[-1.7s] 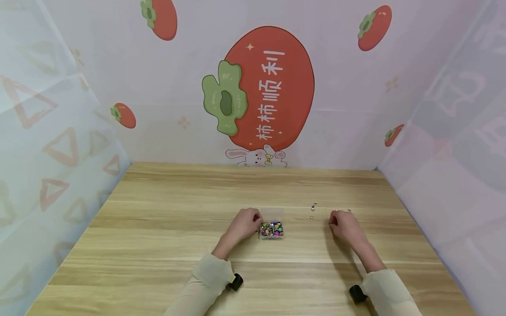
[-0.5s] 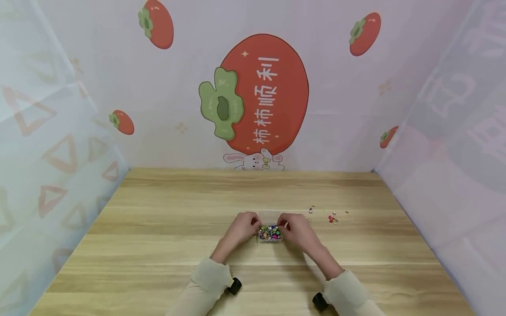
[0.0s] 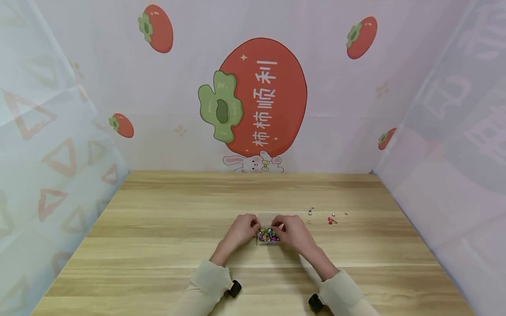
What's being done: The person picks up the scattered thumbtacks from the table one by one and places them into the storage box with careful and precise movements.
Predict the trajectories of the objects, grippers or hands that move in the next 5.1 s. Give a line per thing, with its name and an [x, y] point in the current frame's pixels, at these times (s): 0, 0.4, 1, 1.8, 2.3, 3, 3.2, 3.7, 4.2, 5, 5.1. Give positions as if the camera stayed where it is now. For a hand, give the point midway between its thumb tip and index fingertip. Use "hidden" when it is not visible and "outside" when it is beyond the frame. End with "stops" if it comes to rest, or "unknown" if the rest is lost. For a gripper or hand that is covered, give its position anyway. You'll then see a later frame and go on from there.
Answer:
gold thumbtack: [308, 222] [308, 222] [309, 223] [306, 225] [280, 230] hidden hidden hidden hidden hidden hidden
red thumbtack: [330, 222] [330, 222] [330, 222] [330, 222] [330, 222] [330, 222] [330, 222] [330, 222] [330, 226] [288, 229] [281, 230]
right hand: [270, 229] [299, 223] [307, 225] [305, 227] [278, 232] [280, 228] [296, 225] [328, 225] [329, 227] [286, 232] [280, 232]

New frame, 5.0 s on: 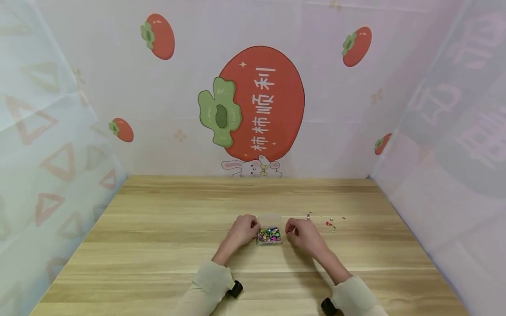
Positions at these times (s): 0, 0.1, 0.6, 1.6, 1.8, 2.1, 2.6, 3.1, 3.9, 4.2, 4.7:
bronze thumbtack: [334, 227] [334, 227] [334, 227] [334, 227] [333, 229] [334, 231] [318, 233] [334, 228] stops
right hand: [285, 235] [279, 236] [284, 235] [332, 235] [333, 234] [335, 235] [318, 234] [283, 233] [297, 226] [321, 225] [334, 231]

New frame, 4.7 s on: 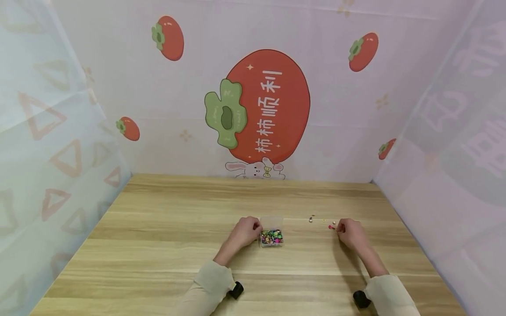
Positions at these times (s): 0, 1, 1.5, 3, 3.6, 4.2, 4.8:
bronze thumbtack: [337, 230] [301, 232] [276, 233] hidden hidden hidden hidden
pink thumbtack: [330, 226] [330, 226] [330, 226] [330, 226] [330, 226] [329, 229] [297, 230]
right hand: [336, 235] [299, 233] [273, 235] [324, 230] [330, 231] [329, 232] [295, 232]

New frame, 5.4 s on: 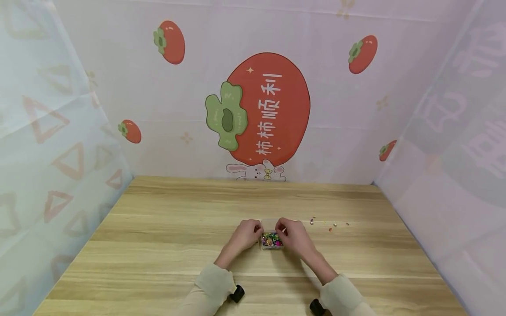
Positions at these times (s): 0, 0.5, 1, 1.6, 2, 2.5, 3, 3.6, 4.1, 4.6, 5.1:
orange-red thumbtack: [330, 229] [330, 229] [329, 229] [329, 229] [330, 229] [330, 229] [312, 233] [272, 233] [272, 232] hidden hidden
right hand: [274, 232] [291, 228] [322, 228] [328, 232] [330, 232] [329, 231] [310, 235] [270, 236] [270, 234] [299, 227] [309, 225]

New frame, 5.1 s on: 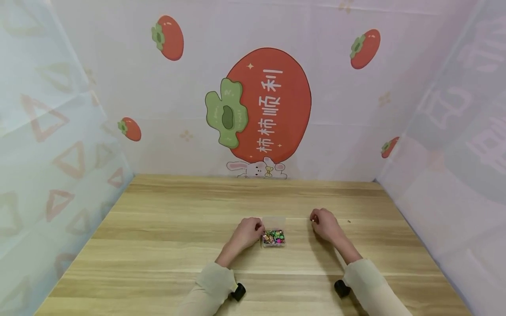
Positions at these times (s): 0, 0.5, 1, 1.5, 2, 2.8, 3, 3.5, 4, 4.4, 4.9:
silver thumbtack: [312, 220] [313, 224] [292, 230] [269, 231] hidden hidden hidden hidden hidden hidden hidden
dark purple thumbtack: [313, 216] [313, 216] [313, 216] [313, 216] [313, 217] [313, 219] [310, 220] [293, 226] [278, 230] hidden hidden
right hand: [310, 223] [313, 226] [290, 233] [267, 232] [297, 220] [312, 223] [309, 223] [292, 229] [276, 232] [288, 227] [315, 215]

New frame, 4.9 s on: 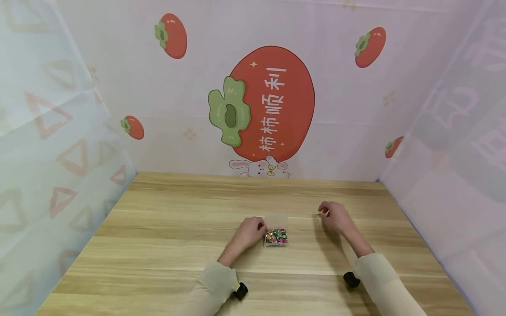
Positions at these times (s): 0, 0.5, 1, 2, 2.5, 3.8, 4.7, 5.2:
dark metallic thumbtack: [319, 214] [317, 213] [314, 213] [289, 226] hidden hidden hidden hidden
yellow thumbtack: [329, 219] [329, 219] [329, 219] [329, 219] hidden [323, 222] [281, 232] hidden
right hand: [317, 215] [315, 214] [312, 215] [288, 228] [319, 218] [323, 223] [280, 235] [303, 226]

